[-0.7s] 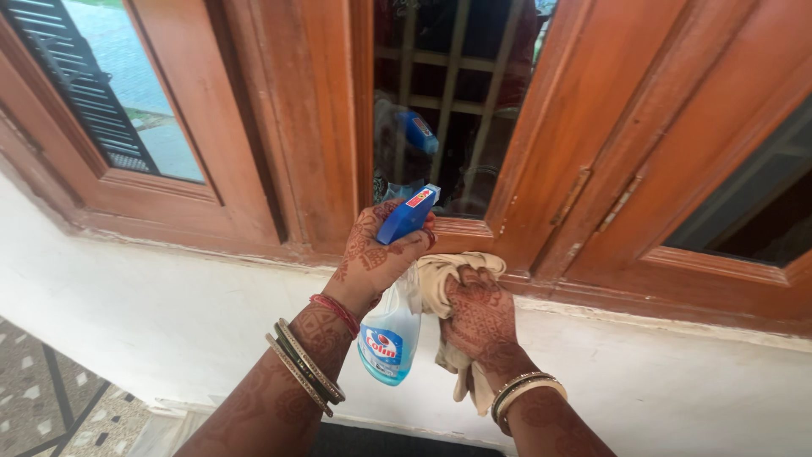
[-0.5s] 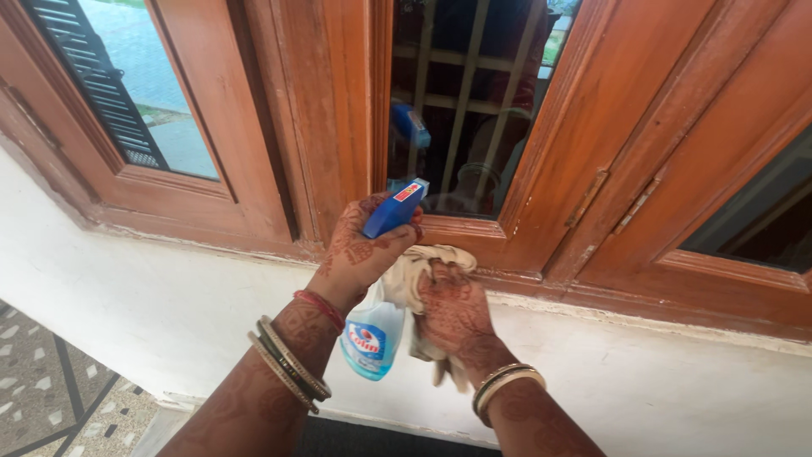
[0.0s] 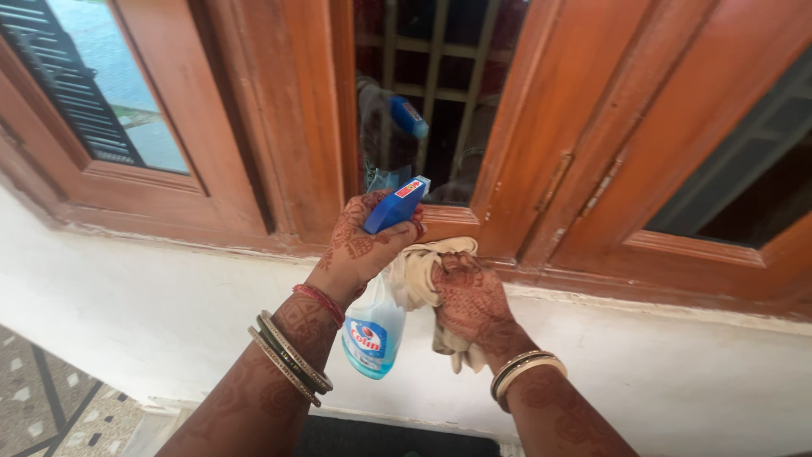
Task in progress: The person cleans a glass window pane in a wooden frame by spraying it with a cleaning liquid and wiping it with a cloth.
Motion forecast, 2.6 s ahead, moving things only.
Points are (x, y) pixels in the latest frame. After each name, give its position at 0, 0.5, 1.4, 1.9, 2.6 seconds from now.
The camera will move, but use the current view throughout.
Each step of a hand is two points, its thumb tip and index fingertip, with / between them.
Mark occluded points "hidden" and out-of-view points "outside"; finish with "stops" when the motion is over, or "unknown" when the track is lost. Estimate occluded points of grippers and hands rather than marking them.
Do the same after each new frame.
Colin spray bottle with blue nozzle: (379, 300) (433, 308) (433, 291) (433, 297) (364, 307)
beige cleaning cloth: (431, 282) (496, 285) (579, 79) (537, 175) (452, 253)
left hand: (412, 227)/(407, 199) (469, 241)/(454, 204) (463, 230)/(444, 190) (458, 240)/(450, 206) (389, 243)/(380, 215)
right hand: (439, 296)/(438, 268) (506, 301)/(500, 274) (579, 109)/(589, 35) (509, 218)/(536, 146) (436, 257)/(405, 235)

